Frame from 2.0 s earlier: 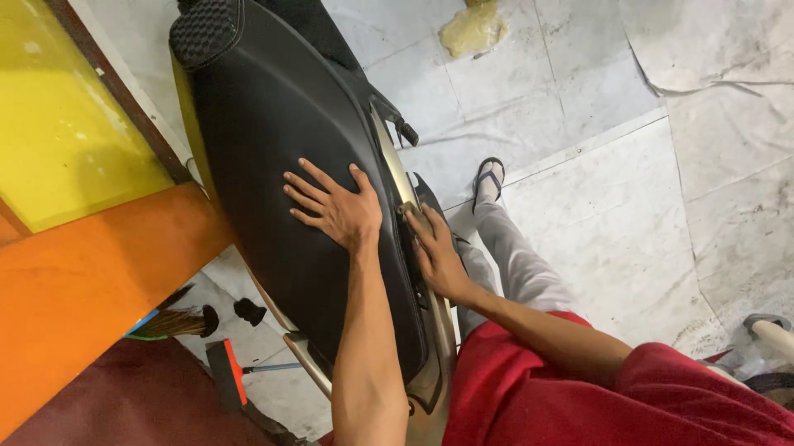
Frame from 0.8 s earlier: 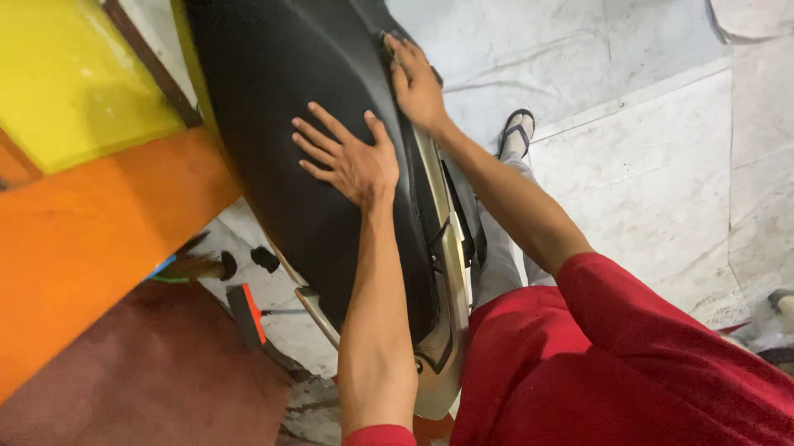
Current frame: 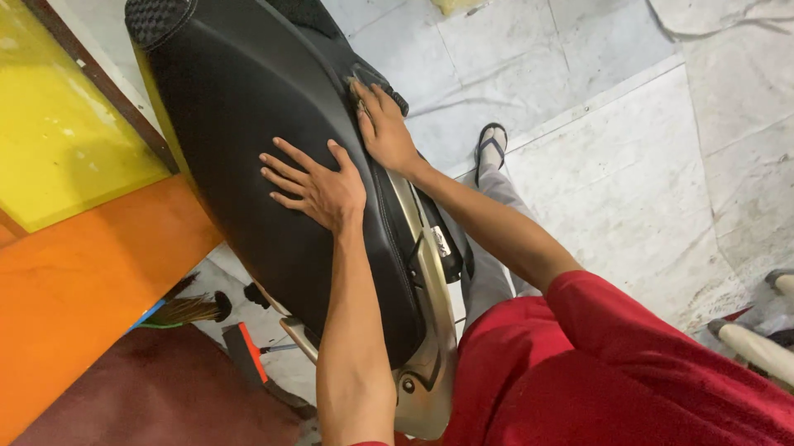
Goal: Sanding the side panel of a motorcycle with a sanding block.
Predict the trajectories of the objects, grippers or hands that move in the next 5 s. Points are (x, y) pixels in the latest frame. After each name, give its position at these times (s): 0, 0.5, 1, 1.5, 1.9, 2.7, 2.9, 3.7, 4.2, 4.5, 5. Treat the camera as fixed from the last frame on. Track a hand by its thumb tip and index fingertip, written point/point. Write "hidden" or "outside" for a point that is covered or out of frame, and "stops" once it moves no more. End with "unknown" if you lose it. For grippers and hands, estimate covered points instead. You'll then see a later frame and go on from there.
small brown sanding block: (359, 90) (373, 137) (404, 192) (353, 83) (393, 184) (380, 184) (398, 290) (377, 292) (392, 225) (403, 307) (402, 266)
left hand: (330, 143)/(272, 140) (329, 139)/(270, 136) (328, 139)/(271, 135) (325, 137)/(266, 134) (325, 130)/(266, 128) (345, 242)/(310, 223) (372, 281)/(340, 265) (367, 283)/(333, 268) (356, 277)/(330, 269) (346, 267)/(305, 258) (347, 268)/(304, 260)
right hand: (364, 121)/(361, 88) (381, 169)/(369, 132) (392, 184)/(386, 150) (361, 118)/(354, 84) (400, 216)/(385, 183) (383, 198)/(370, 160) (419, 311)/(397, 287) (401, 305)/(380, 288) (395, 257)/(385, 226) (413, 333)/(405, 307) (407, 296)/(400, 264)

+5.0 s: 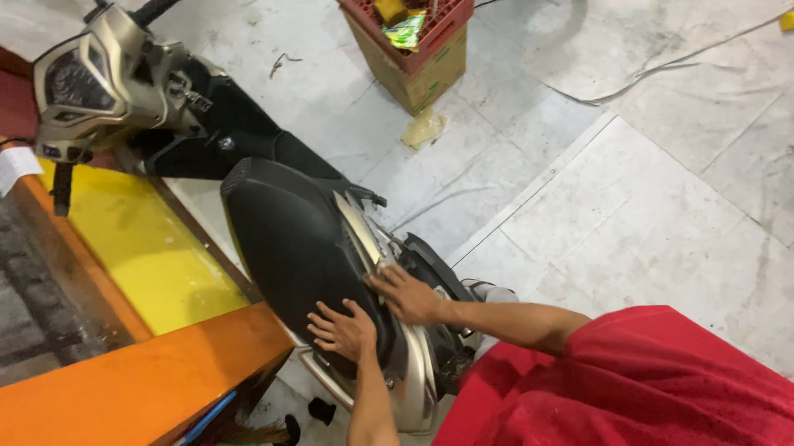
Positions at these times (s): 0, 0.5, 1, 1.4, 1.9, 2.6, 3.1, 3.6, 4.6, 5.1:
small brown sanding block: (373, 278) (392, 330) (378, 287) (361, 257) (387, 325) (388, 339) (363, 264) (392, 324) (359, 254) (393, 325)
right hand: (388, 303)/(370, 276) (415, 360)/(390, 332) (393, 313)/(375, 285) (366, 278)/(357, 256) (402, 351)/(384, 327) (399, 361)/(382, 344) (369, 282)/(355, 264) (402, 354)/(392, 322) (367, 278)/(355, 252) (405, 359)/(392, 327)

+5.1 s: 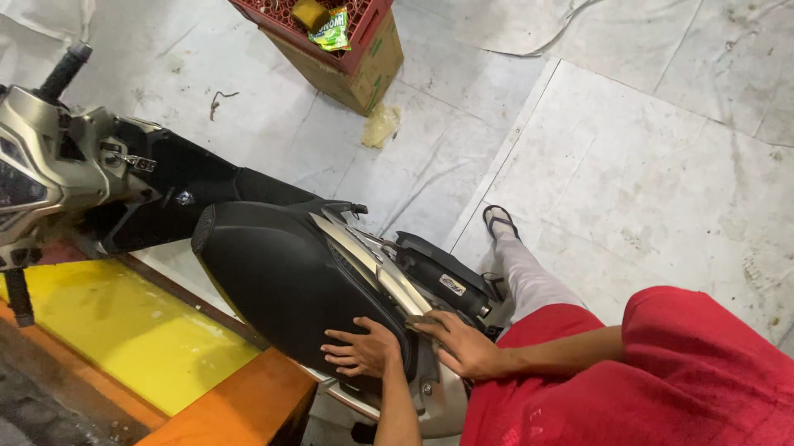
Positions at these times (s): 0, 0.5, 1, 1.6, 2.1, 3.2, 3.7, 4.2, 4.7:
small brown sanding block: (418, 322) (376, 279) (377, 270) (405, 322) (366, 266) (361, 256) (417, 317) (380, 276) (383, 276)
right hand: (439, 352)/(417, 325) (394, 302)/(374, 278) (383, 295)/(370, 267) (421, 348)/(400, 321) (373, 283)/(363, 260) (370, 273)/(360, 252) (437, 332)/(414, 312) (390, 286)/(372, 271) (398, 293)/(381, 275)

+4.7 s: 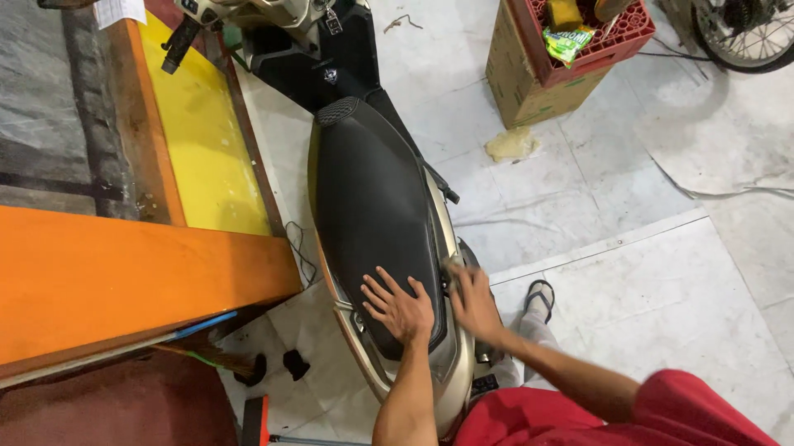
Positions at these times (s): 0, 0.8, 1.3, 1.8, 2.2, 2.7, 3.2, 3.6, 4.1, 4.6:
small brown sanding block: (454, 266) (447, 251) (452, 320) (451, 283) (442, 239) (449, 308) (440, 229) (448, 276) (450, 288) (444, 251)
right hand: (454, 290)/(454, 265) (447, 263)/(443, 252) (456, 332)/(451, 317) (447, 292)/(450, 282) (441, 247)/(442, 235) (449, 329)/(447, 303) (434, 244)/(434, 220) (443, 299)/(439, 270) (445, 304)/(459, 281) (439, 266)/(450, 247)

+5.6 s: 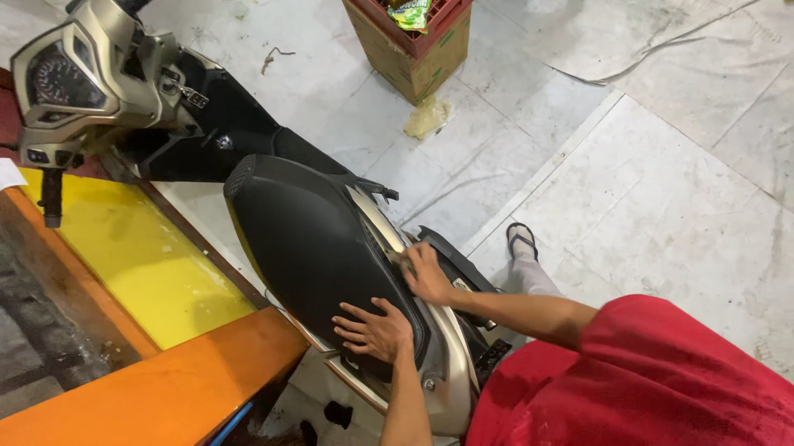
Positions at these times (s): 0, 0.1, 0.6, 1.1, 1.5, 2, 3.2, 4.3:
small brown sanding block: (403, 259) (393, 251) (422, 294) (421, 276) (409, 233) (468, 311) (461, 292) (446, 231)
left hand: (373, 300)/(340, 305) (374, 301)/(340, 306) (377, 300)/(343, 305) (377, 291)/(343, 296) (380, 295)/(347, 300) (379, 294)/(346, 299) (381, 296)/(348, 302) (389, 279)/(355, 286)
right hand: (404, 270)/(403, 255) (397, 263)/(396, 248) (430, 316)/(427, 289) (430, 295)/(426, 274) (413, 238)/(413, 231) (472, 327)/(462, 315) (453, 286)/(455, 280) (442, 227)/(436, 243)

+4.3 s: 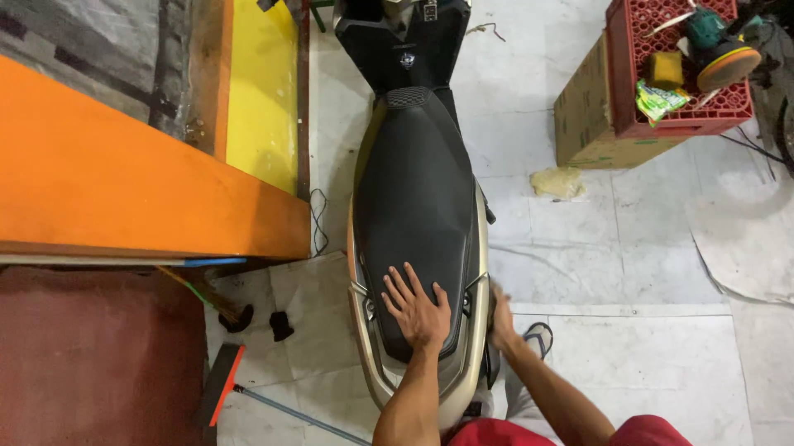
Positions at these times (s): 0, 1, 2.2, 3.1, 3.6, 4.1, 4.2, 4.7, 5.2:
small brown sanding block: (494, 291) (499, 265) (498, 242) (502, 264) (500, 316) (495, 306) (495, 290) (479, 337) (476, 289)
left hand: (434, 284)/(404, 262) (436, 282)/(405, 261) (437, 281)/(406, 261) (440, 279)/(408, 258) (438, 277)/(407, 256) (436, 278)/(405, 256) (435, 278)/(405, 256) (429, 278)/(401, 256) (418, 277)/(391, 255)
right hand: (495, 286)/(476, 291) (499, 260)/(482, 262) (495, 246)/(493, 242) (507, 263)/(489, 267) (496, 308)/(476, 311) (501, 306)/(481, 306) (500, 291)/(479, 291) (484, 344)/(475, 337) (478, 294)/(469, 291)

